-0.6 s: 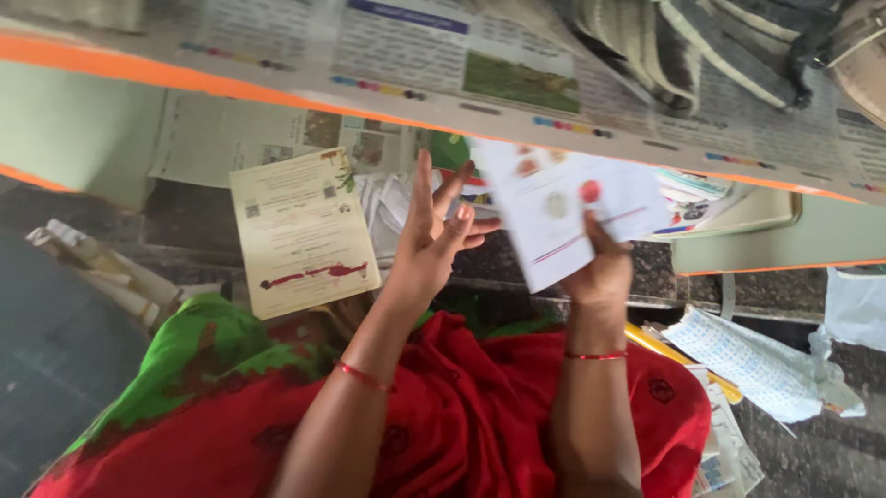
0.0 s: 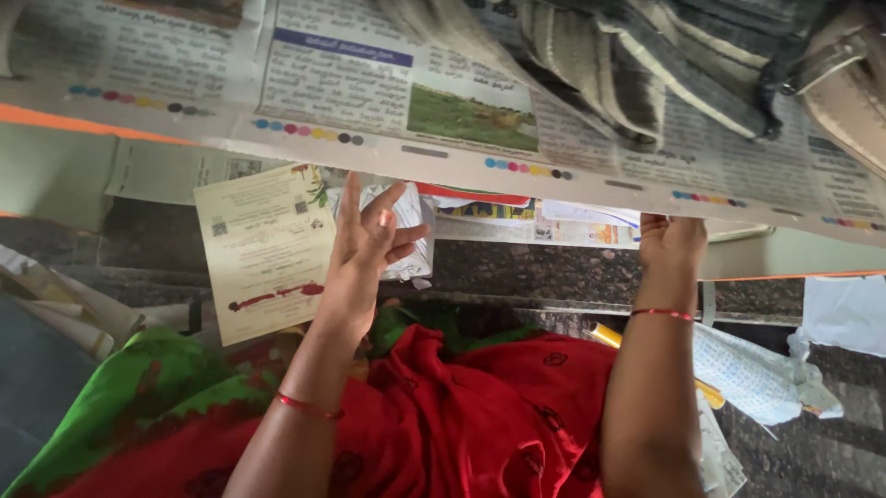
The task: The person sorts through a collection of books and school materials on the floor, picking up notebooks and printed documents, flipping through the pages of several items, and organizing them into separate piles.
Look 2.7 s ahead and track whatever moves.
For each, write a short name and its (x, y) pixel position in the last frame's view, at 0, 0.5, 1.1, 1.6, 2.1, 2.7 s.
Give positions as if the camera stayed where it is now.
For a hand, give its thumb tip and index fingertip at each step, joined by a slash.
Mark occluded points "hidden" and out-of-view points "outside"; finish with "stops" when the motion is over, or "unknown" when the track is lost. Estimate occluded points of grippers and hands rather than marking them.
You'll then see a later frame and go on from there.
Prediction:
white booklet with fruit pictures: (602, 214) (566, 175) stops
black writing slate: (35, 385) (35, 385) (35, 385) (19, 434) (148, 312) (401, 197)
left hand: (382, 211)/(349, 173) (326, 201)/(304, 176) outside outside outside (203, 218)/(190, 201)
right hand: (687, 194)/(684, 190) (635, 203)/(651, 192) (161, 351)/(162, 333) (74, 395)/(74, 381) (253, 270)/(245, 275) (488, 175)/(469, 164)

